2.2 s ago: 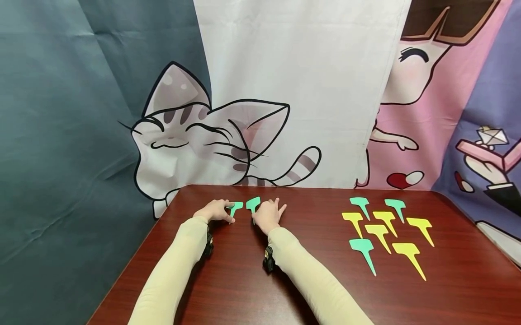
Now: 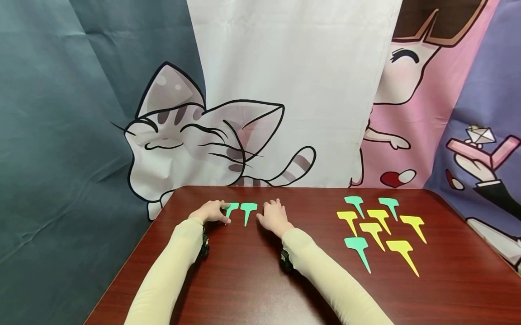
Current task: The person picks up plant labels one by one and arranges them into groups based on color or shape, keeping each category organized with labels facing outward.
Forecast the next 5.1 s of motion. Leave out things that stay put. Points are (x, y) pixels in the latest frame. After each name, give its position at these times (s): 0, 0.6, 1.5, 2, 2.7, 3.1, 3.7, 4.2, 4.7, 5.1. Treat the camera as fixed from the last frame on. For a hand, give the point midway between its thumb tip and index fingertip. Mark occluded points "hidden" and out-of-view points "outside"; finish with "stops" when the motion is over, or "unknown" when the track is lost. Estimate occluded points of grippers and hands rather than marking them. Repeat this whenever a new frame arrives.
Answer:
right hand: (260, 212) (273, 213) (299, 218) (316, 227) (342, 242) (355, 247) (364, 260) stops

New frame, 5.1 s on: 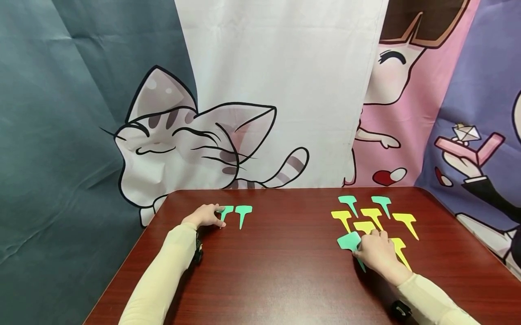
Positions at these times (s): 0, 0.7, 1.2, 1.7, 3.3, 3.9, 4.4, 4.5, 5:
green T-shaped plant label: (352, 244) (350, 241) (343, 238) (327, 230) (285, 214) (276, 212) (269, 211) stops
right hand: (359, 258) (355, 256) (347, 252) (331, 243) (288, 226) (279, 222) (273, 220) (272, 220) (268, 217)

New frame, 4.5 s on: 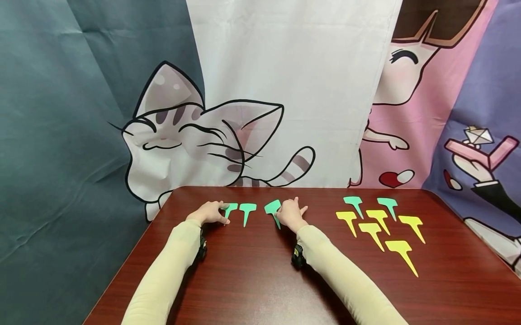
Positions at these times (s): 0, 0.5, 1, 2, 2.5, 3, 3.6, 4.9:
right hand: (277, 218) (273, 216) (269, 215) (269, 216) (273, 216) (277, 208) (288, 203) (329, 204)

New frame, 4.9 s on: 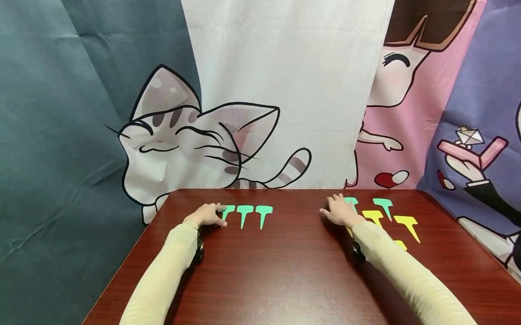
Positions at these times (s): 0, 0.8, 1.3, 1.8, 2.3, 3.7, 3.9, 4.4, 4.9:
right hand: (325, 205) (346, 205) (354, 204) (356, 206) (356, 209) (355, 211) (354, 212) (356, 212) (351, 210)

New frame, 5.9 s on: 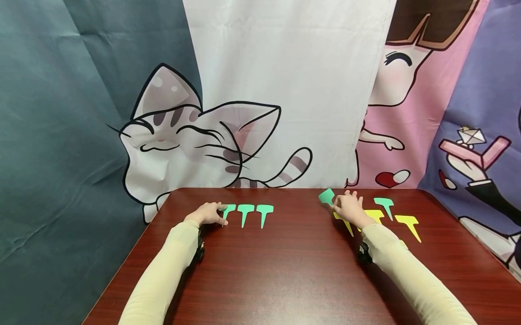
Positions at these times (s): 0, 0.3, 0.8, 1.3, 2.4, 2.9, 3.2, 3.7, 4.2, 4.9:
green T-shaped plant label: (327, 198) (320, 199) (309, 201) (300, 203) (286, 209) stops
right hand: (335, 210) (326, 210) (314, 212) (304, 215) (292, 219) (289, 218) (287, 219) (286, 219) (286, 219) (289, 212)

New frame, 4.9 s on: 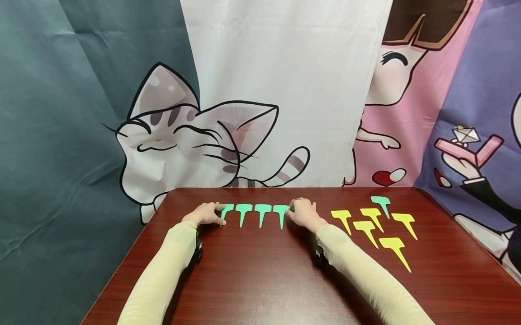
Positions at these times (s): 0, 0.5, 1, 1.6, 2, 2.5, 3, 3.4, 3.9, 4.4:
right hand: (287, 211) (300, 207) (314, 204) (333, 203) (344, 200) (357, 202) (368, 203) (377, 206) (387, 209) (388, 210)

